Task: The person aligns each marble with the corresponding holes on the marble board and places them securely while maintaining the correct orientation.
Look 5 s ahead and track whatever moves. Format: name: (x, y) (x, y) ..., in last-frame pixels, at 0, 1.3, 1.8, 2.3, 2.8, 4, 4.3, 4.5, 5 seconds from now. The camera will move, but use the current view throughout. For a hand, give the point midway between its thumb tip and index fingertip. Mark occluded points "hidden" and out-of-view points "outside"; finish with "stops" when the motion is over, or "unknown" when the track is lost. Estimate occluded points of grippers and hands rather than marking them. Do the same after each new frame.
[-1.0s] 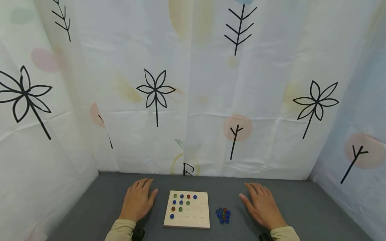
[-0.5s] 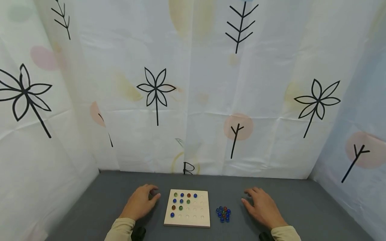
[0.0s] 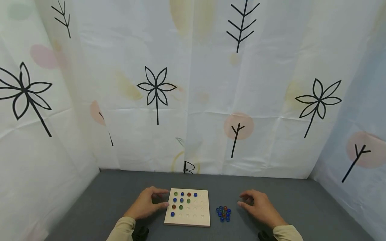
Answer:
blue glass marble: (228, 220) (228, 220) (227, 220) (228, 221) (227, 212) (207, 208) (200, 210) (193, 210) (183, 211)
right hand: (238, 203) (229, 220) (227, 224) (227, 224) (225, 215) (205, 210) (197, 212) (191, 212) (180, 213)

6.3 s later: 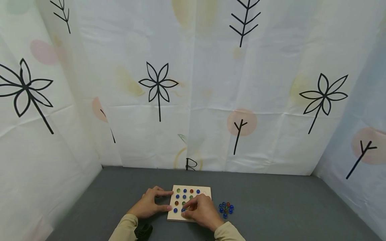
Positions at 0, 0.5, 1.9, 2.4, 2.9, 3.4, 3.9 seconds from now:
right hand: (181, 214) (181, 215) (196, 214) (215, 212) (225, 214) (225, 218) (224, 220)

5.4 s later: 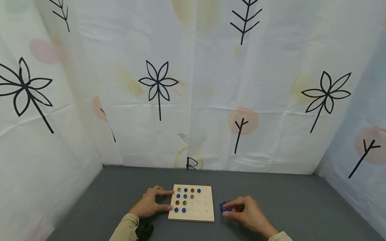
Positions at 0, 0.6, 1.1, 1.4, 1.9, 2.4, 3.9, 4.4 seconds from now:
blue glass marble: (224, 210) (223, 209) (216, 209) (207, 205) (196, 200) (193, 200) (192, 203) (192, 203)
right hand: (223, 214) (221, 212) (213, 211) (204, 208) (194, 203) (191, 203) stops

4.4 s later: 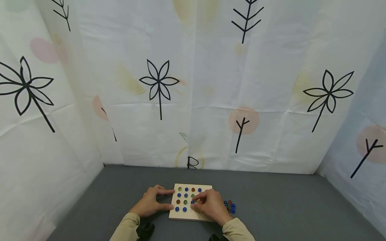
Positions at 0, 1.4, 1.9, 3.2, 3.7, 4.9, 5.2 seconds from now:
blue glass marble: (233, 211) (233, 211) (233, 211) (233, 211) (234, 214) (217, 206) (207, 205)
right hand: (190, 205) (200, 207) (213, 209) (232, 214) (232, 218) (214, 210) (205, 209)

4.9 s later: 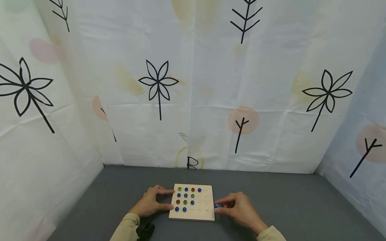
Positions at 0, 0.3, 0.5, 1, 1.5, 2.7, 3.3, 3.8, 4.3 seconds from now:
blue glass marble: (217, 206) (207, 205) (200, 207) (192, 208) stops
right hand: (214, 210) (205, 209) (198, 210) (190, 211) (190, 213) (190, 214) (190, 214) (194, 214) (207, 212)

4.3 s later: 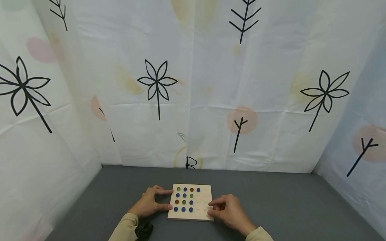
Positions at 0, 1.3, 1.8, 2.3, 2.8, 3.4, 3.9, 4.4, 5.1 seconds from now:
amber glass marble: (228, 210) (228, 210) (227, 212) (226, 212) (225, 210) (223, 211) (221, 210) (219, 209) (209, 202)
right hand: (206, 212) (226, 214) (225, 217) (224, 217) (222, 215) (220, 215) (219, 214) (216, 213) (206, 206)

